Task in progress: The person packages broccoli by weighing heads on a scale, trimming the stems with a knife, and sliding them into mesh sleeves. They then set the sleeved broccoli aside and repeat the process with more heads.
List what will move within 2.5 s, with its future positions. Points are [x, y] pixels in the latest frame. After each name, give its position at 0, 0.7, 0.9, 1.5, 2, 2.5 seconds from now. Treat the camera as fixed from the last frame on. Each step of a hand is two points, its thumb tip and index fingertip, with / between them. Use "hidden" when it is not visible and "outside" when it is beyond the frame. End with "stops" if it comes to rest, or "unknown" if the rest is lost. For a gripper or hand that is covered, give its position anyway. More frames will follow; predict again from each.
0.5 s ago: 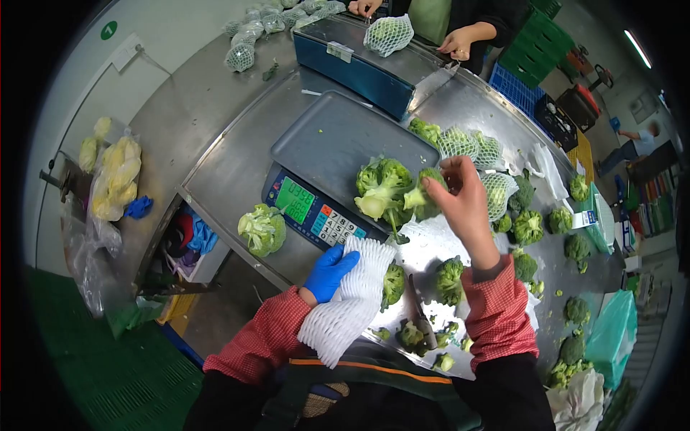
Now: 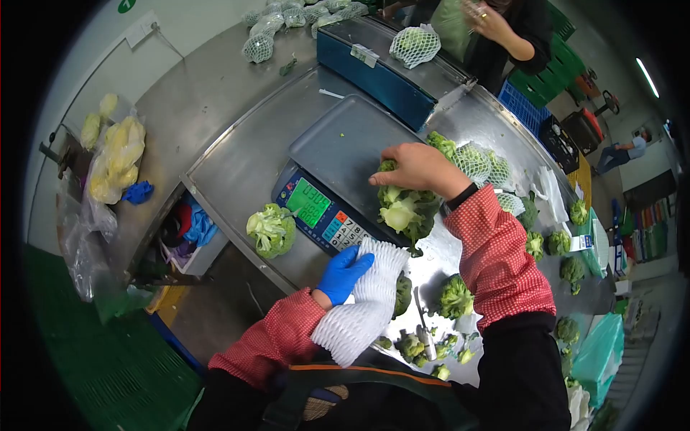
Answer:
white foam mesh sleeve: [363, 300] [351, 305] [364, 315] [337, 306] [306, 189] [291, 196]
small broccoli floret: [388, 168] [338, 160] [338, 160] [338, 160] [338, 146] [325, 156]
left hand: [370, 257]/[373, 251] [363, 259]/[370, 251] [377, 272]/[389, 269] [348, 259]/[366, 257] [306, 178]/[320, 178] [286, 189]/[301, 183]
right hand: [378, 182]/[391, 164] [379, 274]/[396, 248] [400, 277]/[408, 266] [369, 292]/[365, 291] [342, 186]/[350, 160] [322, 187]/[339, 167]

